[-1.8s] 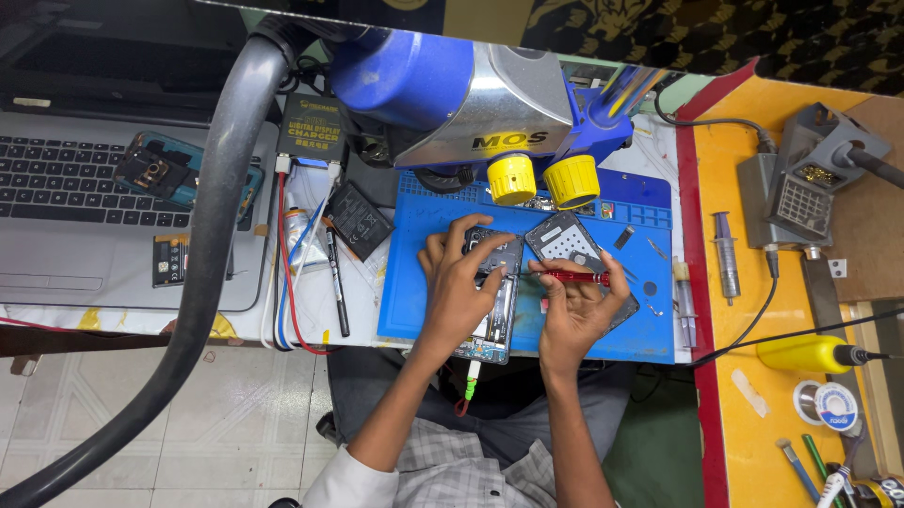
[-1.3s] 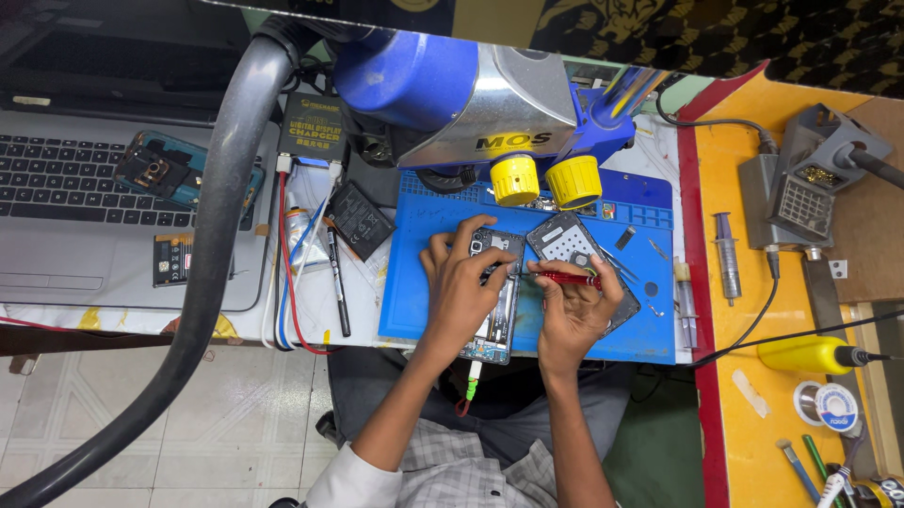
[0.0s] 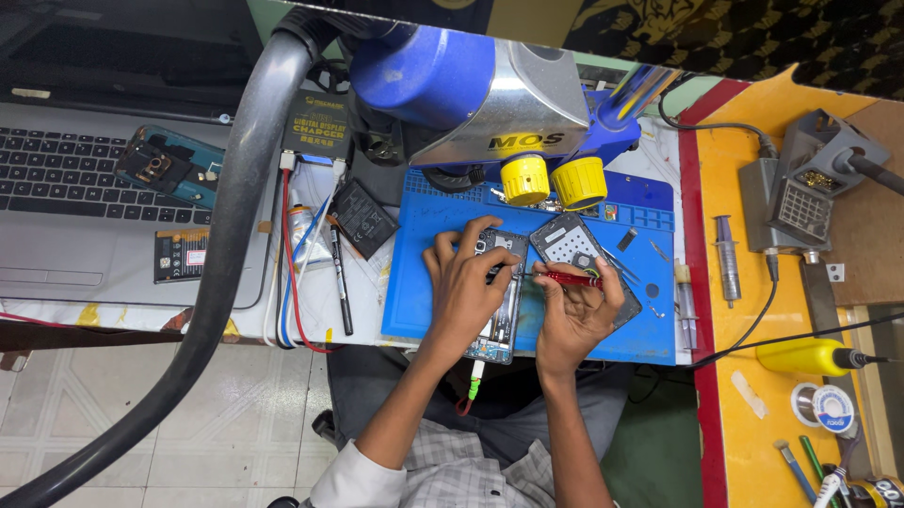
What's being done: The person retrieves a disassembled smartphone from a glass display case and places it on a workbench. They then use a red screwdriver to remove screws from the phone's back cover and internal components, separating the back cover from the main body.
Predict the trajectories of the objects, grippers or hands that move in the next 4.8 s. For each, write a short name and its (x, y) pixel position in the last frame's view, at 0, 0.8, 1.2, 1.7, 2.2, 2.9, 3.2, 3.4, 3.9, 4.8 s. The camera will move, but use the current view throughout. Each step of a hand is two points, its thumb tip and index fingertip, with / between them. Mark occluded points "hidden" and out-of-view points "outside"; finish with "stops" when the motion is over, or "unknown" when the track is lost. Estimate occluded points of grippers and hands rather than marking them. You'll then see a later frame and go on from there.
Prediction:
red screwdriver: (569, 278) (568, 278) (555, 270) (538, 260) (546, 257) (535, 260) (533, 257) (550, 251) (546, 227) (538, 221)
left hand: (513, 273)/(512, 264) (512, 274)/(512, 265) (509, 275)/(514, 264) (510, 274)/(512, 265) (510, 273)/(510, 263) (508, 273)/(511, 264) (507, 274)/(511, 262) (509, 270)/(501, 241) (499, 254)/(490, 227) (498, 253)/(488, 227)
right hand: (547, 276)/(598, 257) (546, 274)/(594, 256) (536, 279)/(523, 253) (527, 270)/(540, 239) (528, 262)/(552, 229) (535, 266)/(539, 240) (532, 265)/(536, 235) (547, 254)/(570, 220) (538, 231)/(565, 199) (525, 226)/(543, 199)

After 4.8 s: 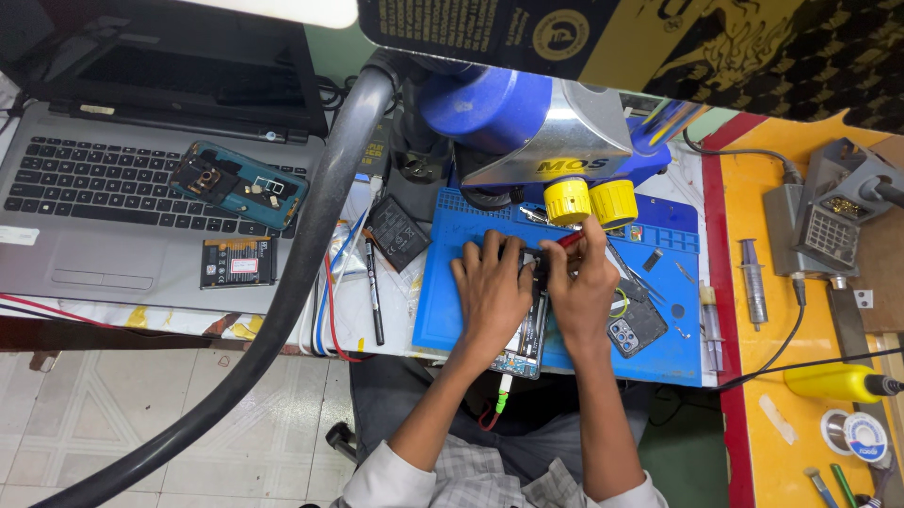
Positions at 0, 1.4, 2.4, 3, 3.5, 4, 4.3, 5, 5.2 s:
red screwdriver: (568, 240) (549, 243) (675, 305) (648, 301) (655, 300) (661, 302) (659, 297) (616, 268) (617, 268)
left hand: (527, 270)/(517, 245) (528, 267)/(517, 244) (527, 280)/(532, 263) (528, 279)/(529, 266) (528, 279)/(529, 266) (529, 279)/(529, 266) (528, 280)/(530, 265) (525, 282)/(545, 264) (525, 283)/(546, 265)
right hand: (555, 245)/(574, 219) (556, 250)/(549, 222) (663, 300)/(713, 293) (635, 297)/(674, 286) (639, 295)/(679, 286) (644, 298)/(688, 294) (642, 293)/(683, 287) (596, 260)/(634, 254) (595, 261)/(633, 255)

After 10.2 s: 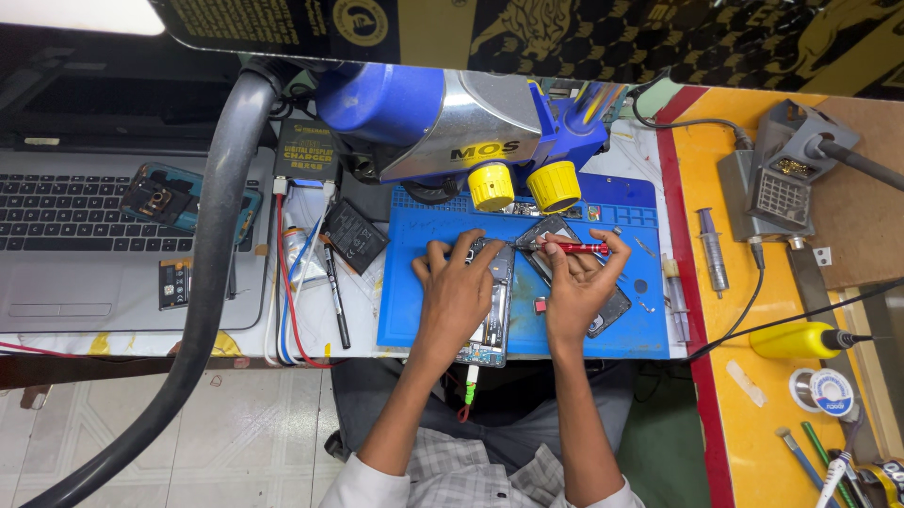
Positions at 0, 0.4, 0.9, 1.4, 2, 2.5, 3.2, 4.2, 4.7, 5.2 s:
red screwdriver: (576, 248) (574, 248) (572, 247) (585, 252) (582, 251) (582, 252) (571, 248) (565, 247) (564, 249) (538, 229)
right hand: (553, 244)/(590, 230) (552, 244)/(588, 230) (549, 244)/(584, 230) (560, 246)/(600, 235) (559, 245)/(599, 235) (560, 246)/(599, 235) (548, 245)/(585, 231) (547, 244)/(582, 222) (544, 246)/(580, 220) (532, 249)/(515, 220)

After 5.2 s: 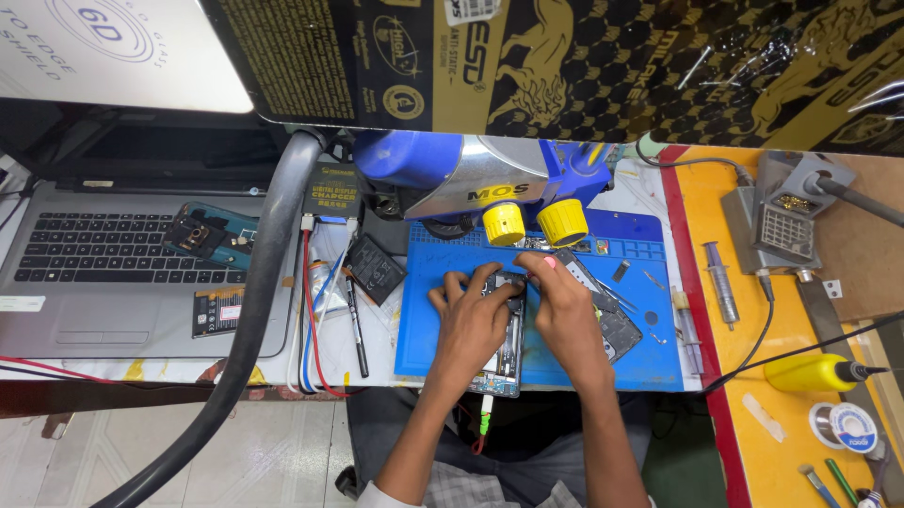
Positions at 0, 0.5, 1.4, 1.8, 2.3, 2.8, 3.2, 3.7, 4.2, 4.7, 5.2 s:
red screwdriver: (548, 264) (533, 271) (552, 245) (539, 268) (550, 260) (540, 265) (541, 266) (586, 282) (615, 308) (647, 311) (595, 359)
small black plastic phone component: hidden hidden hidden hidden hidden hidden hidden hidden (588, 297) (613, 296) (549, 345)
left hand: (504, 308)/(519, 289) (505, 308)/(517, 289) (520, 297)/(514, 288) (520, 295)/(514, 287) (519, 297)/(515, 287) (517, 300)/(514, 289) (514, 302)/(513, 290) (515, 301)/(513, 294) (515, 303)/(514, 297) (512, 302)/(513, 294) (498, 353)/(495, 319)
right hand: (543, 283)/(525, 255) (533, 276)/(526, 247) (531, 268)/(535, 247) (532, 273)/(531, 246) (540, 266)/(545, 243) (531, 268)/(537, 245) (529, 269)/(539, 246) (573, 283)/(599, 261) (607, 312)/(608, 296) (619, 314)/(626, 296) (569, 370)/(562, 349)

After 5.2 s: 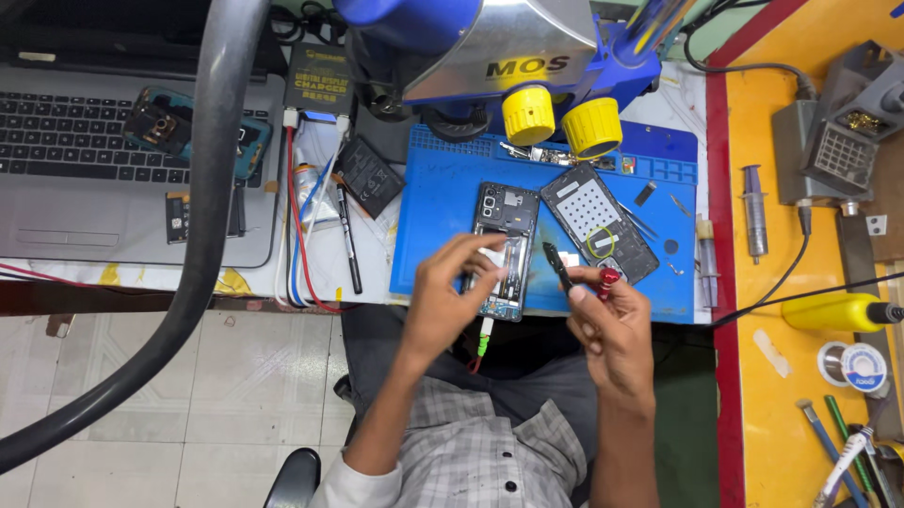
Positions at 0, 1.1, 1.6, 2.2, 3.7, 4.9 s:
red screwdriver: (606, 284) (612, 291) (625, 304) (683, 322) (528, 335) (512, 353)
small black plastic phone component: (558, 267) (568, 278) (596, 276) (666, 282) (491, 302) (497, 299)
left hand: (504, 272)/(504, 235) (564, 277)/(564, 265) (579, 271)/(576, 262) (554, 216)/(580, 189) (472, 301)/(491, 307) (482, 293)/(496, 304)
right hand: (577, 293)/(571, 272) (589, 300)/(576, 282) (618, 299)/(605, 282) (677, 311)/(668, 293) (534, 333)/(499, 301) (517, 318)/(506, 296)

